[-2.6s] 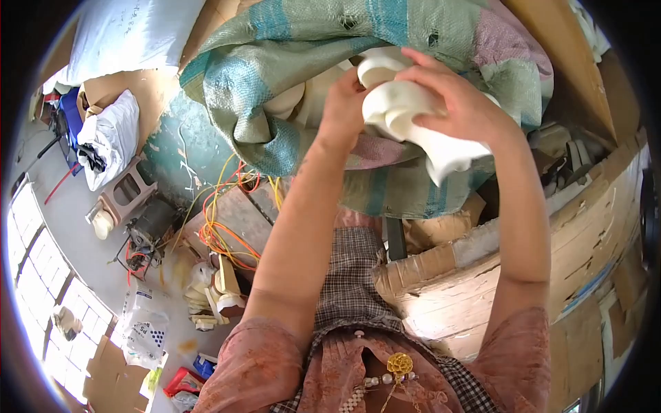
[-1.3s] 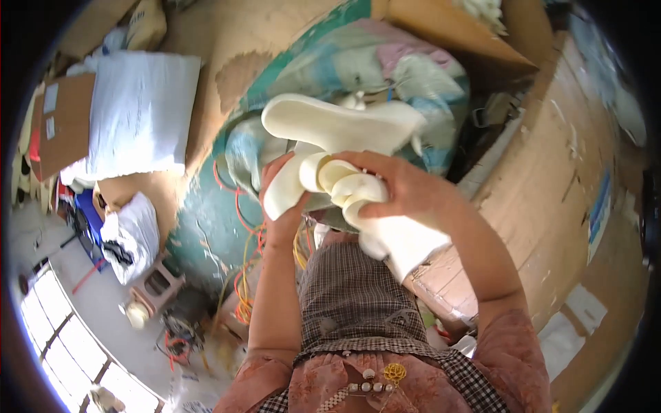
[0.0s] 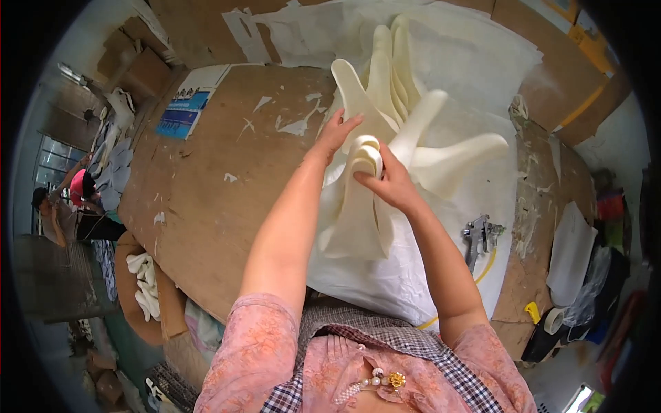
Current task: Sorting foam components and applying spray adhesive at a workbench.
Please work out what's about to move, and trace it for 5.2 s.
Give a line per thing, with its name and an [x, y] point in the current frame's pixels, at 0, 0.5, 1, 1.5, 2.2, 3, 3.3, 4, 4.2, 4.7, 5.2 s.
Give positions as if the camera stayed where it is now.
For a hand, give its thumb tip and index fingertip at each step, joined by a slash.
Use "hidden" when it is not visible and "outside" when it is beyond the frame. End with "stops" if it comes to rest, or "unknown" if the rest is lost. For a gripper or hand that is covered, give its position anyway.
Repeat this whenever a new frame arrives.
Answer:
small bunch of white foam saddle pads: [367, 181] [353, 175] [352, 174] [344, 162] [344, 162] hidden hidden hidden hidden hidden hidden
large bunch of white foam saddle pads: hidden hidden hidden hidden hidden [244, 357] [244, 357] [248, 339] [251, 335] [244, 356] [255, 353]
white foam saddle pad: [415, 129] [415, 129] [410, 143] hidden hidden hidden hidden hidden hidden hidden hidden
white foam saddle pad: [454, 165] [454, 165] [454, 165] [444, 150] [461, 113] hidden hidden hidden hidden hidden hidden
left hand: [359, 116]/[343, 111] [314, 145]/[326, 136] [348, 177]/[336, 149] [315, 127]/[305, 119] [333, 108]/[334, 104] [244, 316]/[240, 314] [257, 379]/[257, 377] [249, 345]/[256, 345] [248, 338]/[256, 337] [260, 366]/[262, 371] [262, 368]/[265, 364]
right hand: [357, 176]/[369, 137] [455, 121]/[472, 111] [375, 113]/[378, 107] [476, 119]/[479, 133] [476, 103]/[482, 98] [292, 205]/[284, 193] [236, 351]/[232, 352] [242, 337]/[239, 331] [255, 326]/[243, 331] [219, 336]/[216, 331] [242, 340]/[241, 339]

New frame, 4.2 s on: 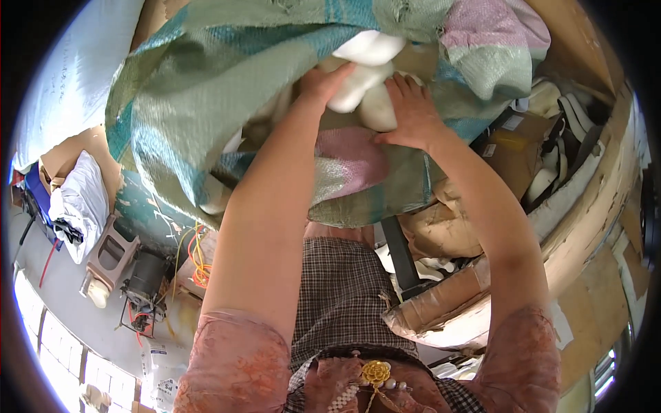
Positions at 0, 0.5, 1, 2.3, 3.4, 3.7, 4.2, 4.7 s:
green striped woven sack: [325, 103] [325, 103] [325, 103] [325, 103] [325, 103] [325, 103] [298, 130] [337, 135]
large bunch of white foam saddle pads: [364, 83] [341, 98] [338, 139] [349, 138] [390, 119] [400, 123] [384, 151] [479, 168]
left hand: [354, 61]/[337, 61] [292, 151]/[256, 109] [267, 111]/[271, 106] [309, 70]/[320, 88] [341, 74]/[349, 76] [357, 75]/[365, 78] [313, 95]/[324, 102] [355, 99]/[360, 102]
right hand: [386, 122]/[387, 78] [441, 41]/[448, 32] [398, 122]/[394, 101] [441, 84]/[439, 89] unknown

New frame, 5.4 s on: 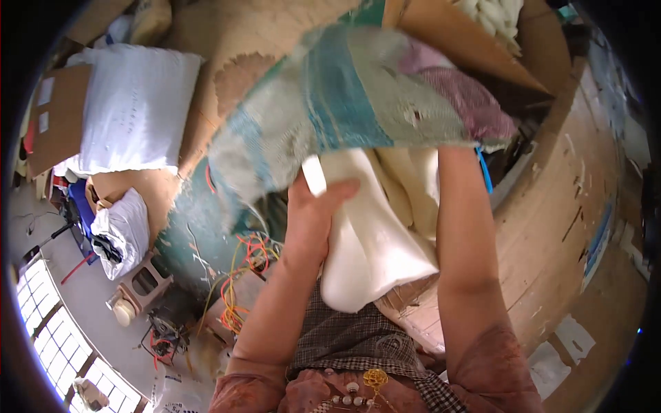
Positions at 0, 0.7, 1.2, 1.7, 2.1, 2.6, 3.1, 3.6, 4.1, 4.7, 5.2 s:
green striped woven sack: [356, 108] outside stops
large bunch of white foam saddle pads: [377, 217] [412, 393] outside outside outside stops
white foam saddle pad: hidden hidden hidden outside outside [394, 403] [440, 412] [436, 412] outside outside outside
left hand: [354, 186]/[344, 164] outside/[421, 379] outside outside outside [402, 407]/[406, 400] outside/[443, 406] outside/[438, 407] outside/[435, 412] outside outside
right hand: [421, 143]/[413, 133] [480, 356]/[485, 341] outside outside outside outside outside outside outside outside outside

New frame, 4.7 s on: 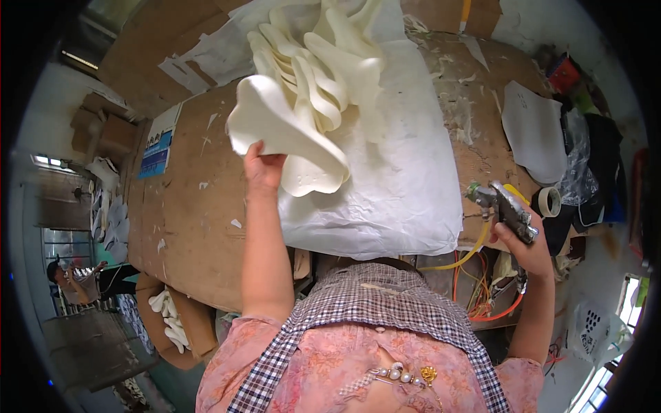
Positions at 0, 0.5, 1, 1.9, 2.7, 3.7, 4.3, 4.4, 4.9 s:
metal spray gun: [508, 211] [534, 196] [493, 180] [524, 224] [433, 264] [437, 255] [430, 237] [443, 207] [420, 209]
white foam saddle pad: [277, 129] [388, 149] [128, 294] hidden hidden hidden hidden hidden hidden
white foam saddle pad: hidden [424, 132] [392, 134] [380, 117] [235, 175] [302, 171] [252, 228] [277, 201] [304, 186]
nested white foam saddle pads: hidden hidden hidden hidden [303, 156] [322, 156] [274, 195] [298, 165] [316, 162]
left hand: [261, 140]/[266, 131] [365, 139]/[370, 132] [155, 261]/[158, 255] [351, 125]/[364, 119] [220, 188]/[231, 172] [294, 180]/[297, 168] [256, 236]/[257, 221] [277, 211]/[279, 197] [312, 190]/[307, 173]
right hand: [498, 227]/[496, 192] [532, 213]/[527, 182] [495, 192]/[489, 181] [519, 251]/[521, 207] [407, 290]/[427, 240] [425, 280]/[433, 230] [426, 261]/[423, 215] [434, 233]/[439, 188] [424, 224]/[423, 201]

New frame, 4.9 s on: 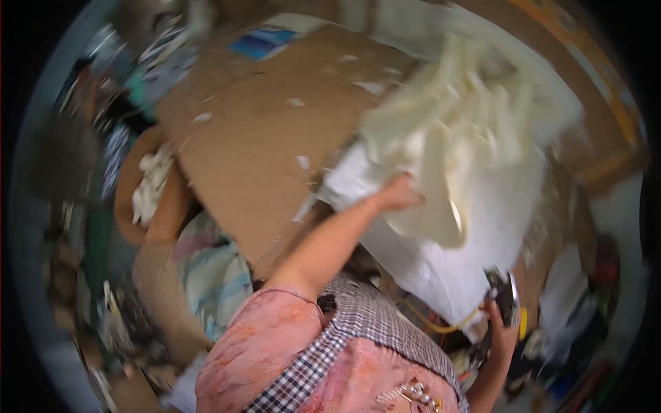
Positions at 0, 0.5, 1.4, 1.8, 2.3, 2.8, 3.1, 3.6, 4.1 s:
metal spray gun: [502, 295] [473, 225] [490, 229] [462, 207] [405, 241] [407, 263] [407, 249] [441, 260] [488, 227]
white foam saddle pad: [426, 196] [128, 139] [274, 145] [115, 124] hidden hidden hidden hidden hidden
nested white foam saddle pads: [454, 191] [114, 118] [311, 137] [113, 111] hidden hidden hidden hidden hidden
white foam saddle pad: hidden hidden hidden hidden [404, 129] [378, 131] [293, 110] stops
white foam saddle pad: hidden hidden hidden hidden hidden [417, 116] [417, 116] [424, 131] [321, 129]
left hand: [423, 204]/[427, 186] [137, 139]/[132, 141] [272, 155]/[275, 149] [148, 121]/[152, 131] [385, 129]/[398, 112] [358, 135]/[360, 132] [340, 106]/[340, 94] [407, 146]/[409, 140] [307, 133]/[305, 130]
right hand: [491, 305]/[499, 289] [461, 232]/[466, 218] [480, 251]/[491, 218] [452, 222]/[455, 206] [375, 257]/[413, 227] [372, 275]/[416, 245] [378, 258]/[414, 235] [405, 263]/[457, 248] [457, 228]/[487, 216]

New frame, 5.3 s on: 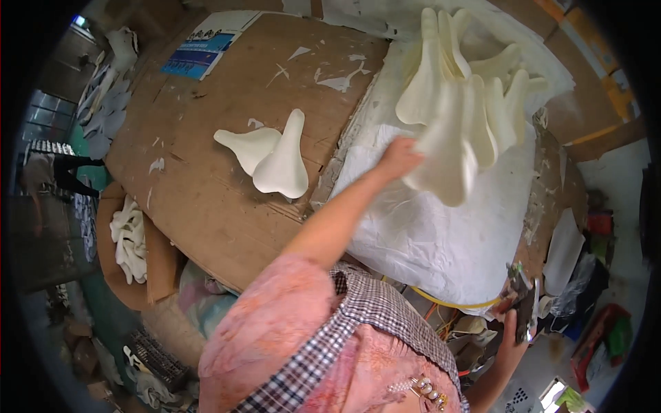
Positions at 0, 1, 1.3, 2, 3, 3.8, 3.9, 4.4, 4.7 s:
metal spray gun: [524, 301] [512, 236] [544, 204] [543, 181] [504, 171] [508, 175] [498, 184] [517, 200] [528, 208]
white foam saddle pad: [444, 150] [328, 144] stops
white foam saddle pad: [423, 81] [402, 93] [327, 110] stops
white foam saddle pad: hidden [439, 63] [439, 63] [272, 110] [254, 109] stops
white foam saddle pad: hidden hidden hidden [434, 39] [290, 109] [286, 104] stops
white foam saddle pad: hidden hidden hidden hidden [424, 32] [387, 116] [374, 133] stops
white foam saddle pad: hidden [456, 47] [456, 47] [456, 47] [456, 47] [456, 47] [456, 47] [469, 57] [452, 62]
left hand: [422, 156]/[416, 144] [373, 103]/[372, 100] [330, 74]/[316, 58] [238, 118]/[230, 116] [257, 94]/[245, 84] [358, 111]/[355, 107] [354, 94]/[348, 88] [431, 67]/[421, 64] [414, 82]/[414, 80]
right hand: [512, 308]/[527, 286] [497, 251]/[514, 221] [521, 213]/[543, 187] [522, 192]/[543, 163] [488, 181]/[501, 156] [492, 191]/[509, 162] [481, 195]/[497, 168] [498, 210]/[518, 180] [511, 219]/[529, 190]

